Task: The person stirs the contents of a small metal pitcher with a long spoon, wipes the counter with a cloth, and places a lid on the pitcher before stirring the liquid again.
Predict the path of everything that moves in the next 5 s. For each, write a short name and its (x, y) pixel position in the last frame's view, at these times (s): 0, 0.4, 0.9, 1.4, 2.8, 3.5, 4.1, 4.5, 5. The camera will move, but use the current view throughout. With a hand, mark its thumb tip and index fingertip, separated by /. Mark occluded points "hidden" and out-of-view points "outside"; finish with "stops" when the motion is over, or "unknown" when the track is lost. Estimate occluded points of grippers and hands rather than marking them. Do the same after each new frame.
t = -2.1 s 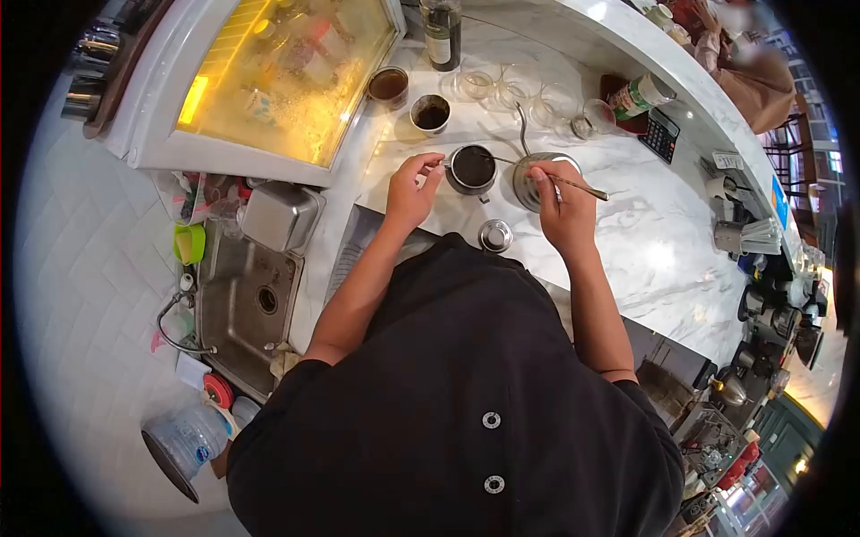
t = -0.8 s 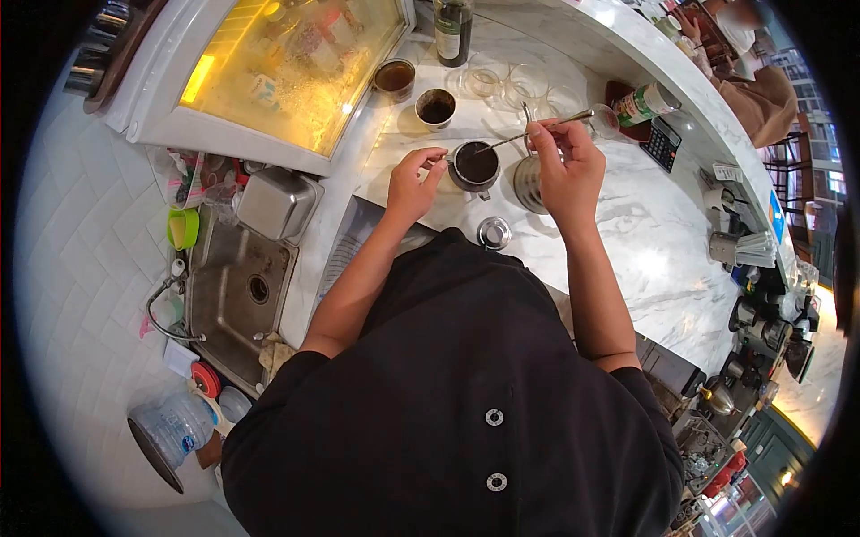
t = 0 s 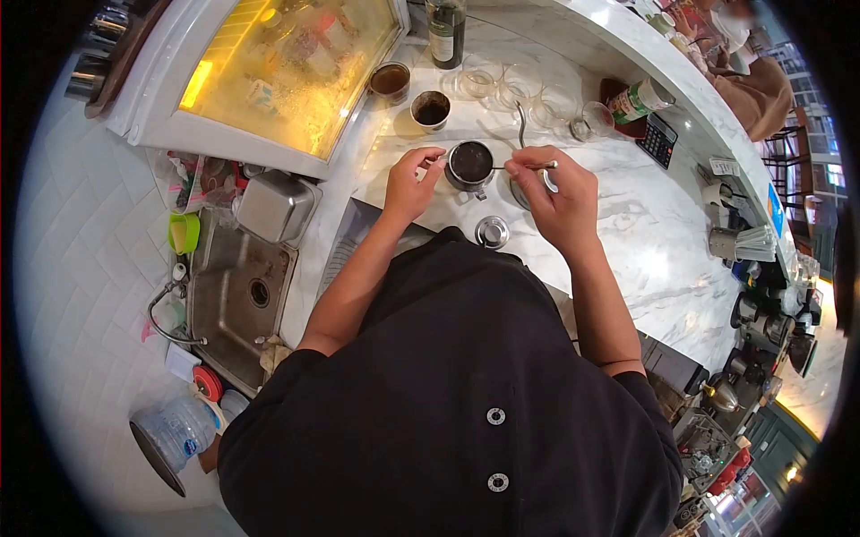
long metal bar spoon: (520, 166) (495, 146) (525, 131) (543, 146) (527, 159) (495, 136) (521, 126) (518, 132) (528, 141)
right hand: (511, 167)/(519, 159) (489, 141)/(493, 138) (547, 119)/(545, 120) (563, 142)/(561, 140) (533, 156)/(541, 153) (505, 122)/(510, 111) (554, 109)/(561, 102) (560, 117)/(565, 111) (526, 138)/(528, 131)

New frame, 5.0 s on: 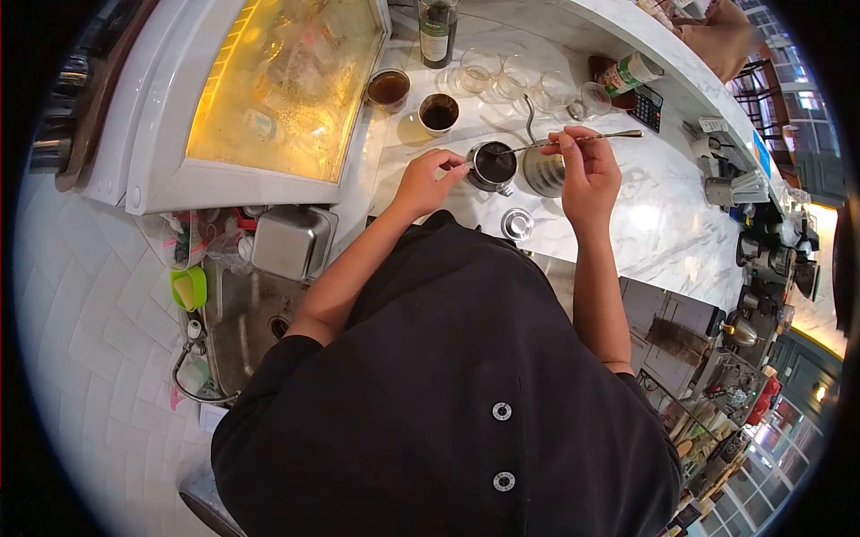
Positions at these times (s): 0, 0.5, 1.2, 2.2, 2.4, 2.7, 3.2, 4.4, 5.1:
long metal bar spoon: (566, 141) (585, 164) (583, 155) (588, 169) (581, 159) (592, 171) (580, 161) (581, 166) (585, 170)
right hand: (564, 138)/(563, 131) (593, 158)/(599, 151) (583, 150)/(591, 141) (591, 162)/(598, 156) (580, 154)/(587, 146) (600, 167)/(605, 154) (582, 158)/(586, 143) (585, 160)/(590, 147) (590, 164)/(594, 152)

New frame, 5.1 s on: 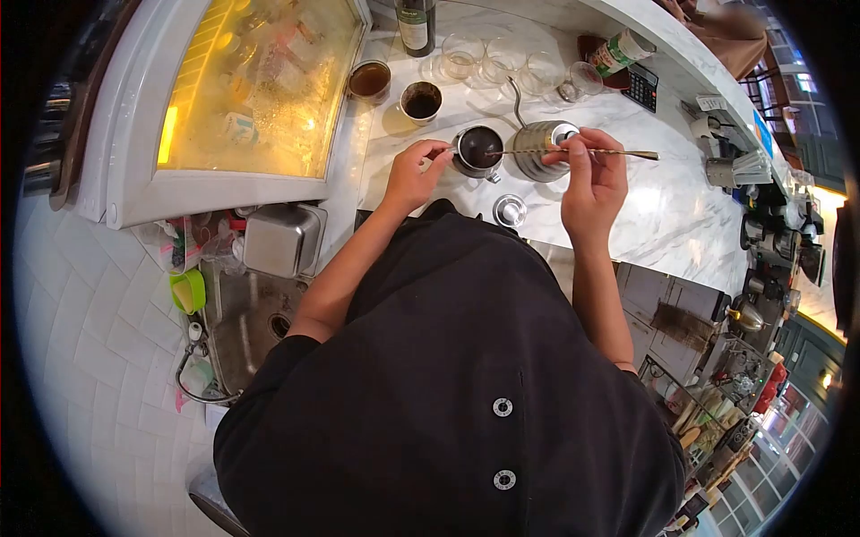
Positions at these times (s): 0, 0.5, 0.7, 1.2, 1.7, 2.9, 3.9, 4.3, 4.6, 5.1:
long metal bar spoon: (570, 150) (582, 148) (571, 145) (570, 144) (584, 140) (566, 142) (568, 146) (559, 132) (572, 141) (556, 130)
right hand: (575, 144)/(579, 130) (595, 142)/(599, 126) (578, 140)/(581, 124) (577, 139)/(582, 125) (602, 137)/(606, 115) (571, 136)/(567, 109) (573, 137)/(577, 117) (567, 126)/(571, 109) (592, 134)/(597, 117) (566, 121)/(571, 107)

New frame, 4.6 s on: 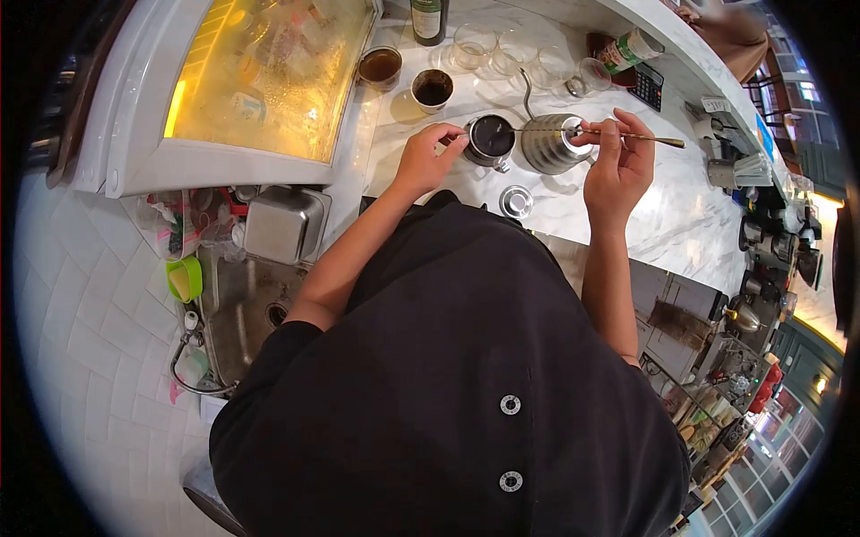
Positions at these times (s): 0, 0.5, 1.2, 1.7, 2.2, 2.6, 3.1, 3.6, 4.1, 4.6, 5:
long metal bar spoon: (589, 132) (573, 120) (568, 124) (581, 135) (563, 146) (564, 121) (559, 145) (545, 141) (542, 119) (562, 137) (536, 127)
right hand: (608, 125)/(613, 109) (584, 111)/(589, 98) (573, 114)/(575, 103) (591, 128)/(596, 119) (558, 138)/(561, 127) (561, 114)/(564, 104) (558, 136)/(562, 129) (531, 132)/(538, 116) (548, 109)/(532, 100) (567, 129)/(557, 117) (529, 118)/(520, 113)

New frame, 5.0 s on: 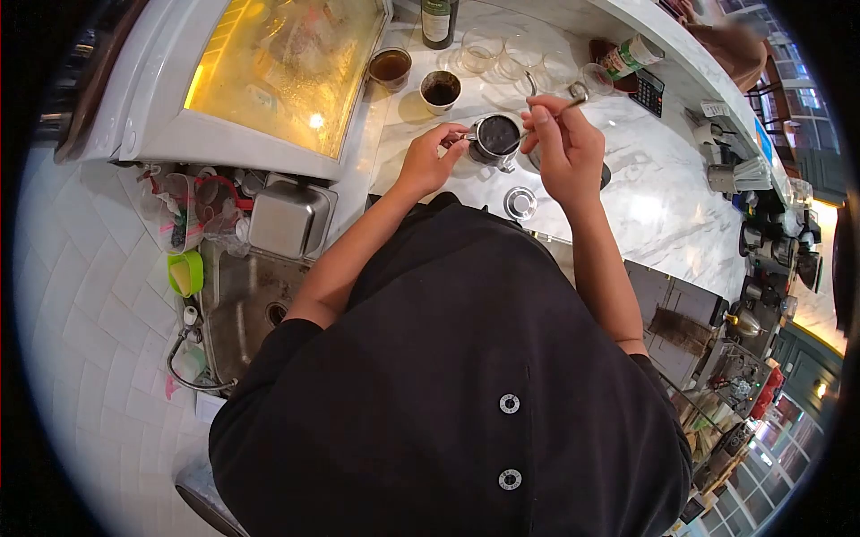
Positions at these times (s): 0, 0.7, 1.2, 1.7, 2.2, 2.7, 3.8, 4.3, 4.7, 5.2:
long metal bar spoon: (543, 121) (569, 108) (593, 120) (584, 114) (578, 120) (565, 124) (572, 138) (570, 108) (575, 135) (565, 107)
left hand: (466, 146)/(465, 131) (464, 149)/(463, 134) (465, 146)/(461, 128) (470, 144)/(467, 132) (467, 141)/(464, 135) (469, 141)/(465, 134) (474, 155)/(467, 152) stops
right hand: (536, 112)/(527, 108) (596, 96)/(588, 90) (624, 109)/(616, 104) (612, 107)/(605, 99) (589, 115)/(586, 107) (556, 119)/(554, 113) (563, 130)/(559, 124) (588, 98)/(579, 87) (576, 122)/(569, 110) (574, 99)/(568, 87)

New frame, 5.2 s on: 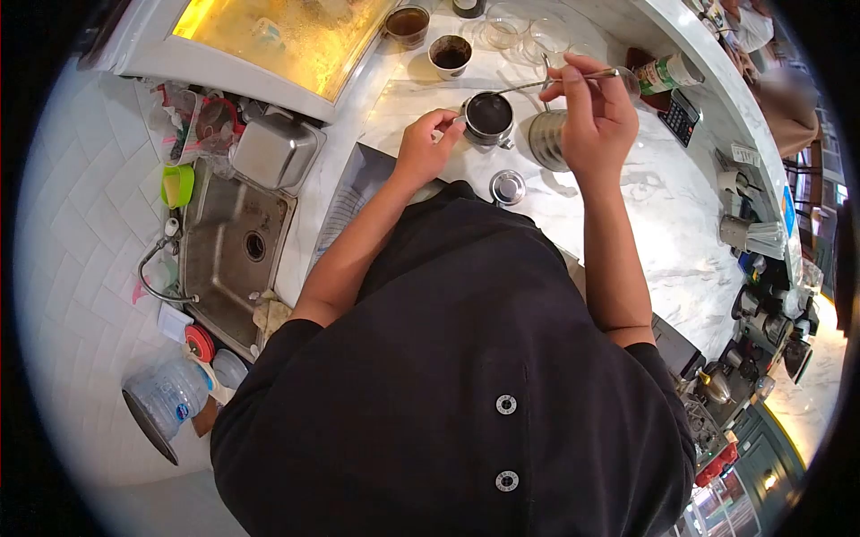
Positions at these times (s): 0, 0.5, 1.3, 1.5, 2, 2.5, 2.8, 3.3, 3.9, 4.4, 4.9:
long metal bar spoon: (554, 81) (536, 111) (557, 105) (532, 107) (562, 91) (529, 93) (553, 80) (553, 113) (561, 84) (551, 103) (523, 98)
right hand: (566, 73)/(561, 60) (525, 100)/(525, 85) (570, 93)/(566, 83) (532, 92)/(528, 83) (580, 79)/(577, 66) (535, 73)/(532, 60) (580, 66)/(579, 53) (561, 95)/(564, 80) (603, 72)/(598, 64) (570, 97)/(574, 88) (537, 88)/(537, 78)

